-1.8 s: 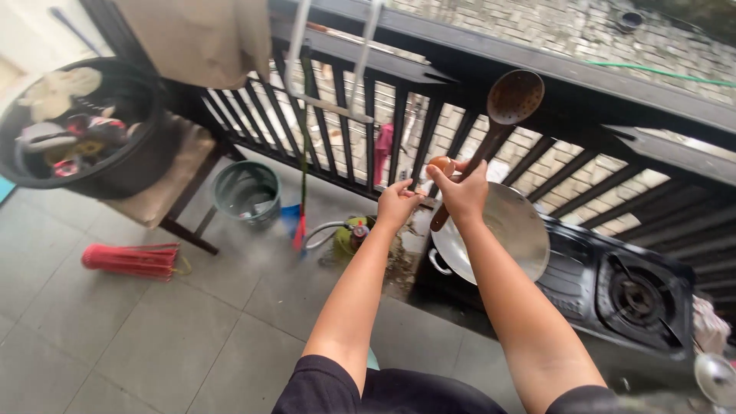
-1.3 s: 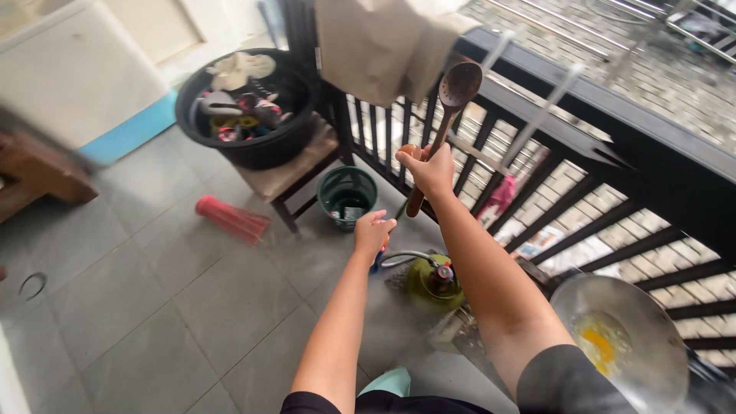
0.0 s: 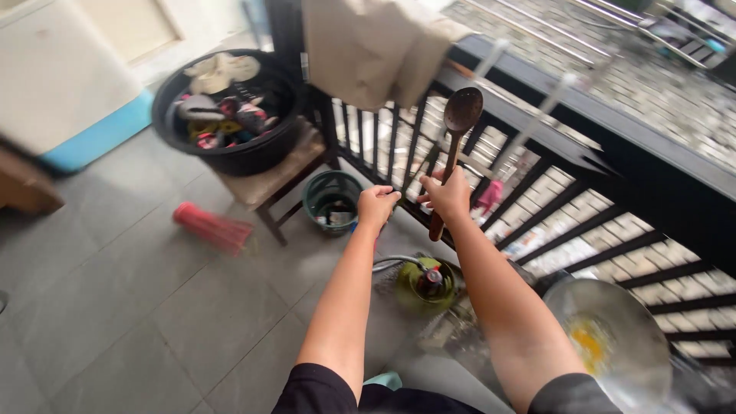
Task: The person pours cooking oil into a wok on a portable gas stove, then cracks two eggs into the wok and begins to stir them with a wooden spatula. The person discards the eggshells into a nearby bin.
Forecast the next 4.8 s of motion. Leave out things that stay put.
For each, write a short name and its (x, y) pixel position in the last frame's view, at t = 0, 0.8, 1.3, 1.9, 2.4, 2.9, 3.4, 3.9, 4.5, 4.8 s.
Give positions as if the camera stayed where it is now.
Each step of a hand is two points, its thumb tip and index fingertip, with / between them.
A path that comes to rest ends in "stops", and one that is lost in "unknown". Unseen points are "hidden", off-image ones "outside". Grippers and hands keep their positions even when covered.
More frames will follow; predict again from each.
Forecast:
wooden slotted spoon: (453, 152) (588, 330) (624, 372) (589, 348) (646, 339) (636, 317) (618, 307) (622, 309) (612, 304) (608, 300)
brown egg: hidden (541, 302) (556, 311) (556, 309) (572, 334) (574, 324) (568, 330) (576, 329) (570, 323) (576, 322)
left hand: (399, 196)/(393, 191) (547, 316)/(551, 291) (557, 335)/(567, 303) (554, 333)/(568, 306) (555, 350)/(586, 328) (576, 328)/(574, 307) (570, 329)/(574, 314) (575, 326)/(582, 316) (564, 317)/(570, 304) (567, 322)/(580, 313)
right hand: (422, 177)/(438, 177) (571, 358)/(572, 369) (601, 395)/(601, 400) (579, 385)/(584, 398) (590, 348)/(609, 359) (577, 337)/(607, 339) (576, 338)/(594, 338) (577, 336)/(594, 336) (574, 332)/(590, 332) (583, 334)/(588, 331)

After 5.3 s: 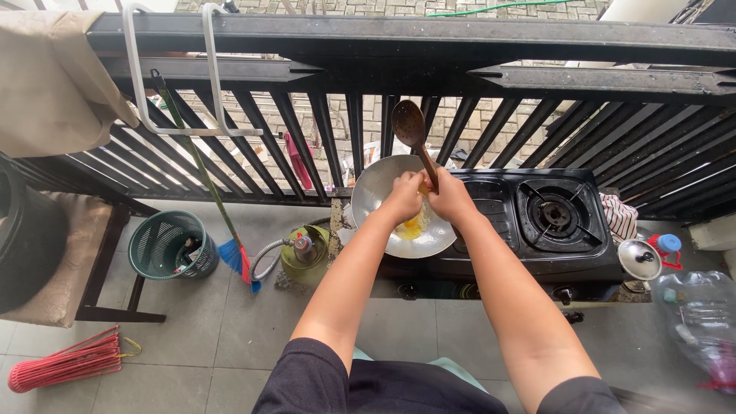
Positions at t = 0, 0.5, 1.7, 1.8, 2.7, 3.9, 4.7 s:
wooden slotted spoon: (422, 153) (435, 130) (371, 155) (352, 155) (151, 159) (433, 186) (435, 192)
brown egg: (424, 182) (432, 164) (352, 175) (331, 178) (129, 229) hidden hidden
left hand: (417, 195)/(426, 181) (420, 179)/(438, 157) (335, 165)/(344, 161) (314, 172)/(319, 167) (134, 259)/(143, 258) (350, 165)/(352, 166) (373, 162)/(375, 162)
right hand: (429, 192)/(429, 187) (438, 172)/(438, 168) (338, 180)/(361, 176) (323, 183)/(344, 177) (145, 193)/(160, 180) (453, 198)/(449, 190) (447, 201)/(446, 200)

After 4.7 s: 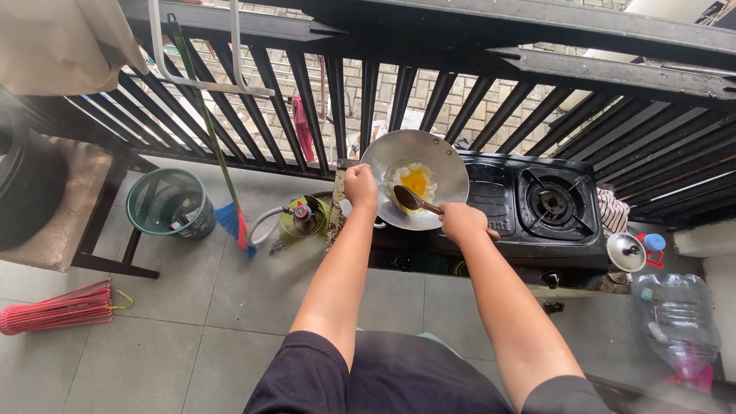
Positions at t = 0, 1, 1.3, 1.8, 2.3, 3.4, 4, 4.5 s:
wooden slotted spoon: (429, 207) (429, 212) (423, 211) (407, 186) (404, 178) (433, 176) (456, 218) (440, 223)
left hand: (367, 169)/(369, 169) (352, 173)/(354, 173) (356, 171)/(358, 171) (335, 137)/(337, 138) (349, 161)/(346, 156) (330, 179)/(304, 171) (368, 174)/(365, 173) (386, 180)/(383, 176)
right hand: (441, 218)/(440, 216) (439, 220)/(437, 220) (437, 220)/(433, 224) (420, 197)/(417, 196) (421, 197)/(420, 189) (435, 202)/(436, 188) (474, 237)/(466, 237) (453, 238)/(451, 236)

